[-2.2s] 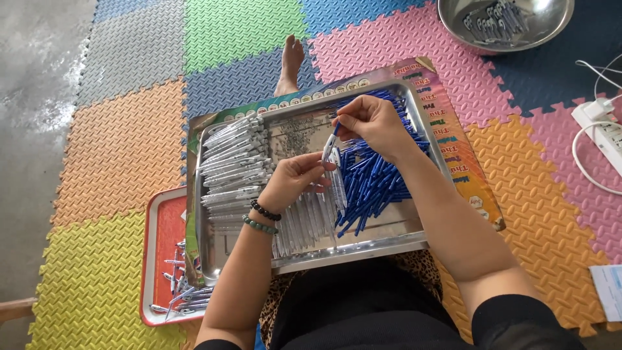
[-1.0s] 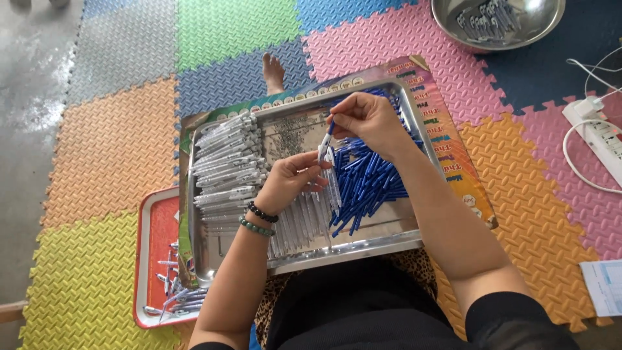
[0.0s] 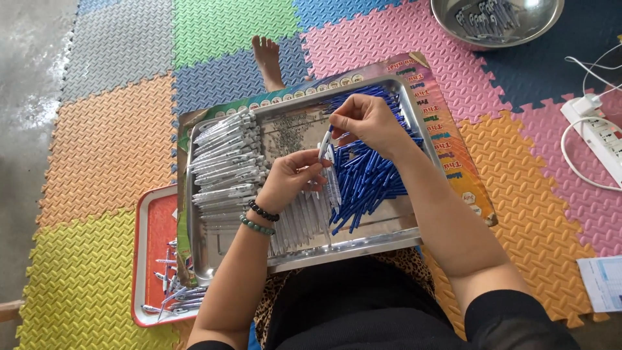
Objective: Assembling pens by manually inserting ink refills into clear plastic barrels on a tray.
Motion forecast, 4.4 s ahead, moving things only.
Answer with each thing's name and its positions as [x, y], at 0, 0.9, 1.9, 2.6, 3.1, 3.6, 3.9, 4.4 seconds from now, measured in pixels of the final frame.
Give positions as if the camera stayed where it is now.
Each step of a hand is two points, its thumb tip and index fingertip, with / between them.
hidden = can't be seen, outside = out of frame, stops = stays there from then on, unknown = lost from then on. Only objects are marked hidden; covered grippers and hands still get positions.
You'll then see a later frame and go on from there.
left hand: [318, 165]/[320, 151] [316, 163]/[322, 151] [169, 274]/[167, 278] [226, 149]/[218, 123] [324, 172]/[317, 154] [323, 171]/[317, 158] [319, 169]/[308, 167] [318, 167]/[311, 164]
right hand: [331, 117]/[335, 115] [329, 125]/[326, 127] [327, 138]/[326, 139] [335, 133]/[334, 140] [336, 132]/[336, 136] [340, 135]/[340, 141] [344, 139]/[345, 141] [337, 135]/[340, 133]

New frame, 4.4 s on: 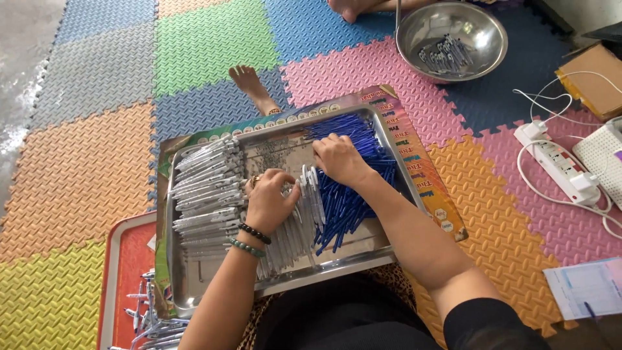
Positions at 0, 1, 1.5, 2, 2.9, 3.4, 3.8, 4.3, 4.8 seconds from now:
thin blue ink refill: hidden hidden hidden hidden hidden hidden hidden [317, 147] [306, 161]
left hand: [299, 186]/[292, 184] [282, 171]/[282, 166] [289, 171]/[287, 166] [288, 172]/[289, 167] [291, 172]/[293, 164] [290, 172]/[295, 167] [290, 171]/[294, 160] [289, 170]/[297, 166] [292, 173]/[299, 169]
right hand: [315, 155]/[318, 154] [308, 165]/[310, 162] [314, 151]/[311, 146] [301, 151]/[302, 147] [290, 155]/[292, 151] [293, 162]/[291, 162] [316, 139]/[303, 127] [301, 152]/[303, 149] [300, 167]/[302, 166]

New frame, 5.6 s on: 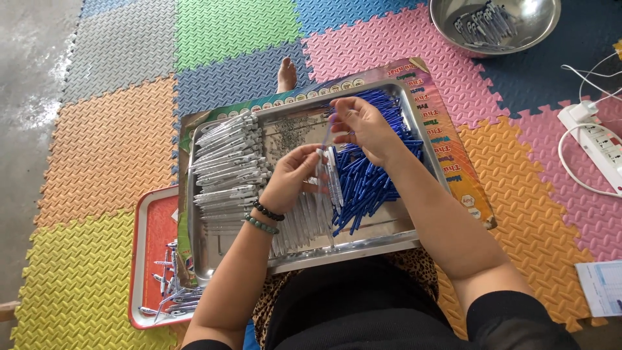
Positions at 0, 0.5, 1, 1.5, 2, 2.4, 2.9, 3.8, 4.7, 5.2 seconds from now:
clear pen barrel with white clip: [319, 173] [322, 174] [319, 173] [311, 170] [314, 171] [317, 171] [322, 173] [322, 170] [424, 132] [461, 151]
thin blue ink refill: [328, 130] [332, 125] [322, 147] hidden hidden hidden hidden hidden hidden hidden
blue plastic pen tube: hidden hidden hidden hidden [349, 143] [325, 148] [331, 136] [325, 134] hidden hidden
left hand: [314, 153]/[322, 146] [319, 156]/[326, 150] [316, 153]/[321, 147] [305, 146]/[312, 137] [309, 153]/[311, 139] [316, 155]/[315, 140] [321, 157]/[322, 144] [318, 158]/[322, 148] [429, 138]/[431, 133] [451, 164]/[459, 161]
right hand: [340, 100]/[334, 102] [333, 111]/[331, 97] [320, 130]/[316, 137] [354, 164]/[351, 162] [358, 154]/[356, 150] [331, 150]/[330, 145] [328, 122]/[329, 116] [325, 128]/[321, 110] [449, 120]/[450, 100] [499, 125]/[509, 117]

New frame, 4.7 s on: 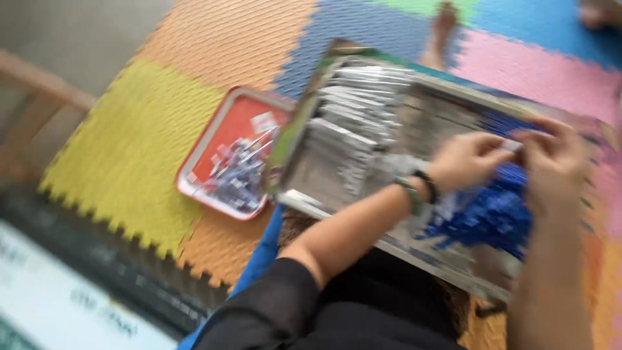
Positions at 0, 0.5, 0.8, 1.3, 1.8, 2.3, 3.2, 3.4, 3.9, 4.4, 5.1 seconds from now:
clear pen barrel with white clip: [498, 148] [534, 175] [431, 148] [396, 149] [391, 150] [390, 150] [390, 155] [389, 157] [385, 151] [350, 133] [158, 178]
left hand: [506, 156]/[506, 150] [521, 187]/[530, 186] [426, 160]/[425, 161] [389, 168]/[395, 150] [387, 166]/[392, 148] [384, 166]/[389, 149] [383, 169]/[390, 153] [383, 172]/[390, 155] [382, 165]/[385, 149] [353, 132]/[357, 130] [170, 173]/[158, 171]
right hand: [531, 140]/[537, 119] [587, 156]/[601, 149] [452, 117]/[457, 109] [408, 110]/[409, 105] [406, 110]/[403, 109] [404, 116]/[406, 119] [401, 123]/[402, 126] [401, 125]/[404, 130] [399, 117]/[398, 122] [380, 140]/[384, 138] [386, 146]/[392, 146]

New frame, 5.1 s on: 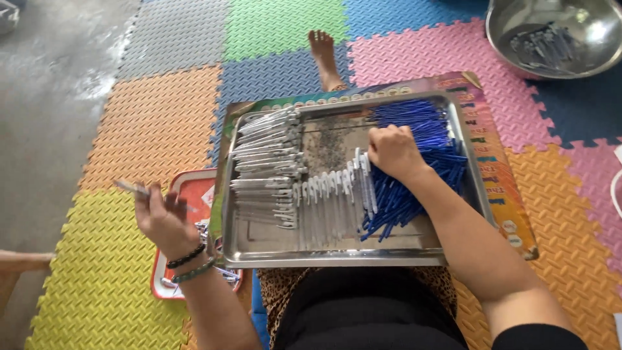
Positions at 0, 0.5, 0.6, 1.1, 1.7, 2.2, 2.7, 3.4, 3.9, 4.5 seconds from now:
left hand: [153, 186]/[141, 184] [186, 211]/[154, 224] [175, 195]/[145, 197] [369, 156]/[361, 144] [363, 175]/[361, 154] [363, 163]/[356, 137] [363, 165]/[357, 141] [366, 164]/[358, 137] [363, 159]/[357, 133] [360, 157]/[362, 138]
right hand: [371, 147]/[376, 146] [376, 143]/[382, 141] [377, 139]/[383, 139] [387, 128]/[380, 118] [386, 126]/[383, 116] [367, 128]/[371, 118] [366, 135]/[371, 128] [374, 137]/[368, 131] [414, 137]/[415, 137] [389, 120]/[389, 117]

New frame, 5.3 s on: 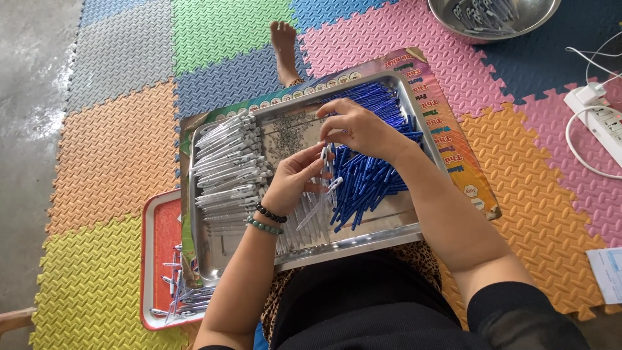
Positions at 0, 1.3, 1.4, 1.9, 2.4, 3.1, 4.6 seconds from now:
clear pen barrel with white clip: [324, 170] [315, 162] [314, 162] [320, 165] [324, 168] [323, 166] [322, 161]
blue plastic pen tube: hidden [334, 149] [332, 150] [330, 138] [324, 135] stops
left hand: [320, 160]/[322, 144] [308, 152]/[309, 133] [308, 151]/[309, 133] [314, 155]/[314, 138] [318, 158]/[320, 143] [318, 159]/[318, 145] [315, 155]/[322, 150]
right hand: [324, 139]/[323, 140] [336, 168]/[330, 144] [334, 157]/[329, 144] [327, 125]/[323, 113] [326, 121]/[324, 111] [319, 128]/[321, 124] [319, 131]/[320, 130]

